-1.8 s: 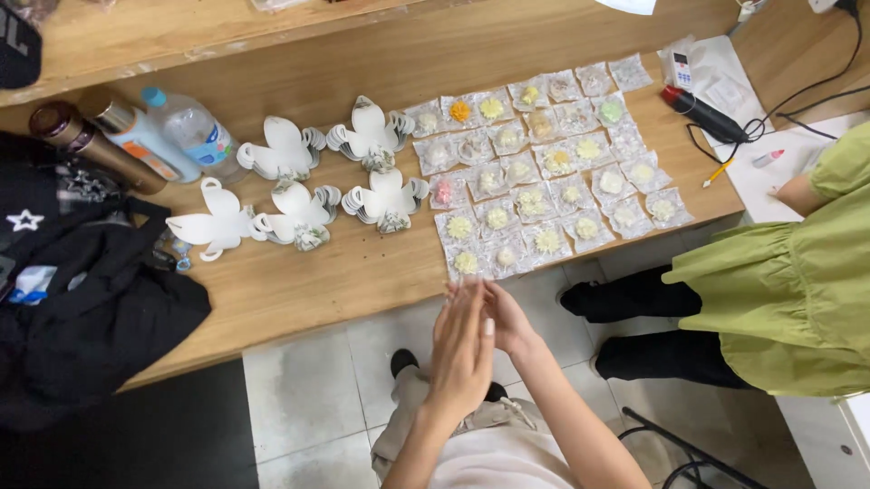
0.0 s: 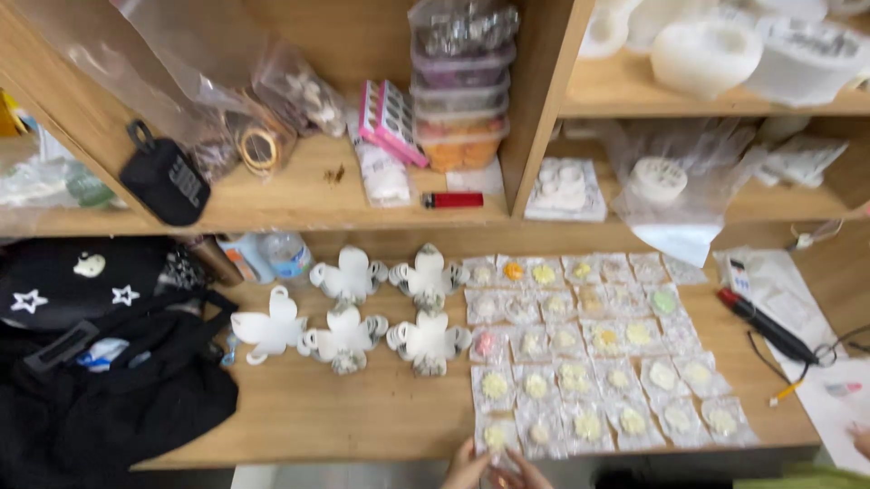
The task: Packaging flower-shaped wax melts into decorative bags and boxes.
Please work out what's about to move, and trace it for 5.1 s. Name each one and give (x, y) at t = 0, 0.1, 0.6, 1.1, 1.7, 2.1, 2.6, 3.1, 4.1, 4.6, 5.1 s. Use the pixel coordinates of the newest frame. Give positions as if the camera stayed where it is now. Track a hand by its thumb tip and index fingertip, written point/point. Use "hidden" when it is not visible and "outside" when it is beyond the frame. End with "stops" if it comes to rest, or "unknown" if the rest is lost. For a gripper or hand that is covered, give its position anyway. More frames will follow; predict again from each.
pale yellow flower wax melt: (495, 437) (506, 435) (515, 419) (506, 405) (498, 417) (489, 401) (498, 393) (544, 389) (520, 473) hidden hidden
small printed plastic bag: (496, 437) (506, 438) (517, 428) (506, 413) (499, 427) (492, 405) (498, 395) (547, 387) (513, 462) (512, 461) (532, 465)
left hand: (492, 439)/(492, 425) (496, 452)/(497, 441) (500, 447)/(506, 429) (499, 435)/(484, 391) (481, 387)/(492, 401) (488, 353)/(473, 391) (528, 345)/(500, 373) (480, 343)/(511, 340) (507, 468)/(521, 449) (502, 464)/(519, 457) (526, 468)/(539, 458)
right hand: (516, 454)/(506, 450) (526, 452)/(514, 451) (543, 430)/(535, 418) (538, 431)/(535, 413) (537, 418)/(537, 414) (531, 415)/(532, 425) (533, 434)/(539, 439) (563, 441)/(571, 450) (573, 457)/(563, 428) (588, 466)/(572, 457) (603, 447)/(601, 433)

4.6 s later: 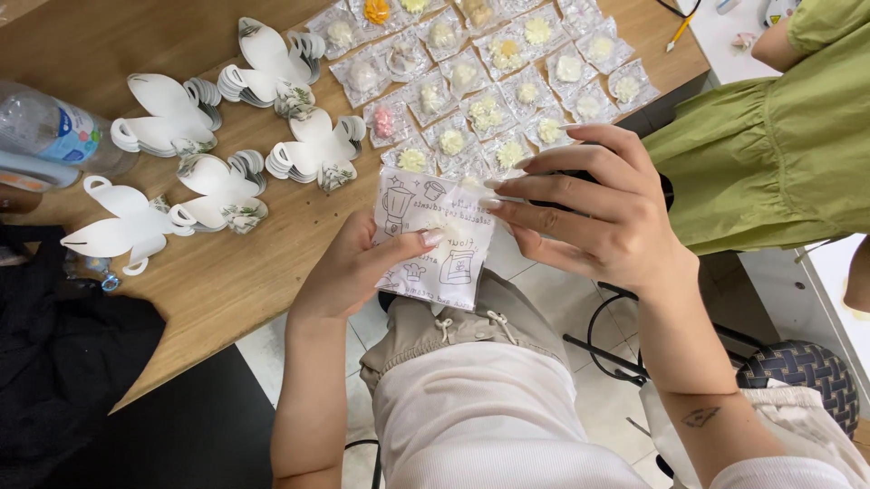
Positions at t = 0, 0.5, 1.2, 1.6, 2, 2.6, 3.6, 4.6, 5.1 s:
pale yellow flower wax melt: hidden hidden hidden hidden (431, 226) (411, 225) (438, 211) (418, 204) hidden
small printed plastic bag: (434, 238) (457, 229) (471, 218) (449, 203) (438, 230) (434, 230) (334, 262) (353, 221) (383, 232)
left hand: (424, 242)/(440, 225) (451, 234)/(462, 215) (466, 233)/(472, 209) (448, 214)/(456, 191) (377, 209)/(440, 186) (390, 210)/(417, 190) (297, 267)/(297, 236) (309, 248)/(294, 228) (366, 232)/(328, 185)
right hand: (517, 206)/(499, 206) (527, 177)/(524, 163) (503, 165)/(495, 159) (493, 202)/(474, 168) (481, 227)/(455, 222) (453, 242)/(438, 217) (445, 213)/(447, 217) (381, 231)/(396, 235) (406, 208)/(396, 182)

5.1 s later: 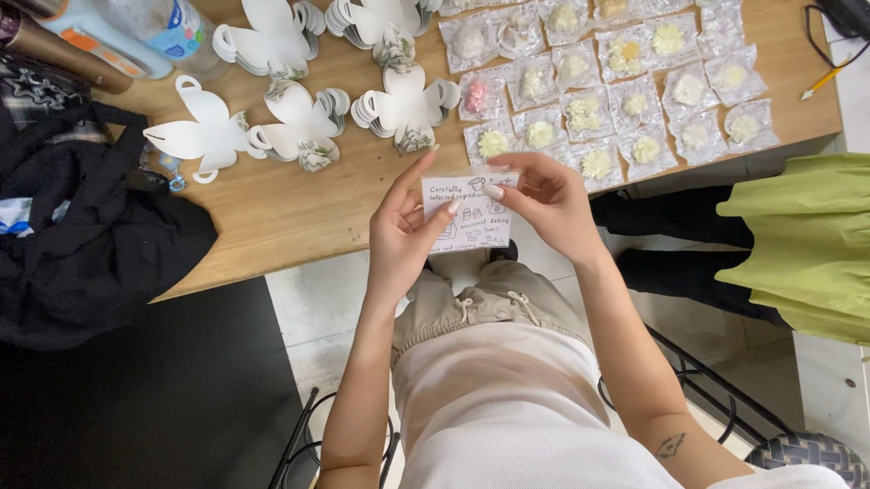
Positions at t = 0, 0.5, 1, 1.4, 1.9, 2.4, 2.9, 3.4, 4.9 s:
small printed plastic bag: (466, 212) (471, 211) (481, 204) (485, 212) (489, 211) (492, 226) (492, 203) (490, 217) (481, 228)
left hand: (450, 208)/(424, 152) (453, 198)/(435, 150) (453, 196)/(446, 167) (458, 194)/(458, 171) (456, 196)/(459, 182) (452, 197)/(461, 187) (462, 186)/(457, 186) (462, 192)/(463, 180) (463, 228)/(467, 187)
right hand: (495, 194)/(491, 164) (500, 185)/(509, 147) (512, 174)/(534, 128) (517, 171)/(546, 128) (514, 179)/(525, 137) (521, 181)/(527, 177) (522, 175)/(529, 179) (515, 175)/(522, 172) (509, 209)/(519, 222)

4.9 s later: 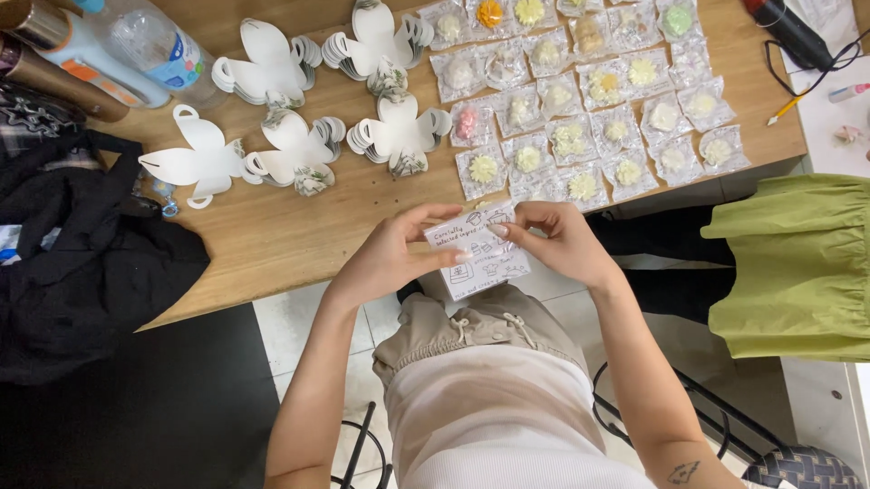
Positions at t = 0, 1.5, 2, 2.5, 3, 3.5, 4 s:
small printed plastic bag: (477, 250) (412, 304) (404, 208) (395, 224) stops
left hand: (458, 251)/(461, 212) (393, 283)/(397, 286) (325, 302)/(331, 300) (354, 257)/(368, 264) (477, 265)/(478, 268) (510, 278)/(515, 297) (478, 257)/(492, 270)
right hand: (502, 232)/(511, 245) (444, 293)/(443, 294) (433, 203)/(438, 199) (480, 202)/(485, 197) (564, 234)/(567, 239) (555, 252)/(548, 252) (582, 243)/(573, 245)

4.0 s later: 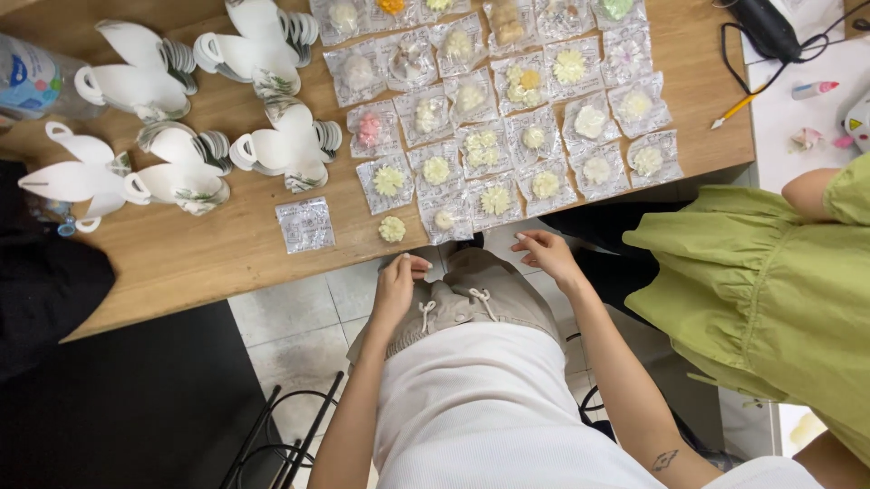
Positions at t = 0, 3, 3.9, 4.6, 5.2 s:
bagged white flower wax melt: (650, 160) (650, 160) (698, 127) (451, 223) (408, 271)
left hand: (406, 254)/(423, 265) (475, 326)/(470, 305) (526, 230)/(517, 208) (403, 212)/(431, 243) (380, 242)/(406, 240)
right hand: (522, 236)/(517, 236) (544, 156)/(537, 147) (722, 149)/(717, 147) (511, 221)/(511, 225) (449, 234)/(450, 232)

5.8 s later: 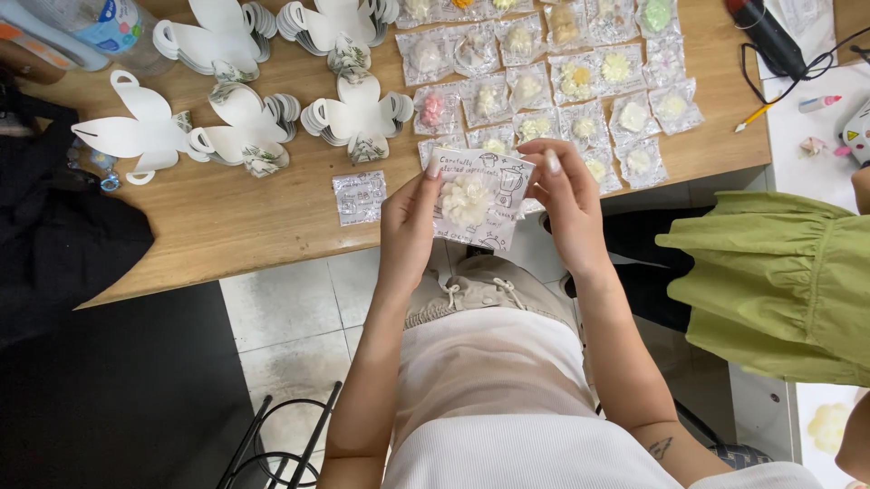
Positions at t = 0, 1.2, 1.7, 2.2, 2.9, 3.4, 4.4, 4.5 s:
bagged white flower wax melt: (469, 201) (495, 188) (667, 143) (668, 166) (690, 155) (709, 144) stops
left hand: (433, 173)/(455, 188) (479, 193)/(481, 184) (513, 195)/(506, 177) (546, 204)/(539, 188) (537, 205)/(529, 193) (504, 180)/(530, 188) (395, 231)/(419, 219) (394, 242)/(417, 228)
right hand: (554, 157)/(525, 150) (505, 199)/(501, 187) (672, 153)/(671, 144) (672, 169)/(683, 164) (710, 114)/(721, 105) (595, 109)/(593, 102) (501, 18)/(506, 29) (497, 17)/(505, 29)

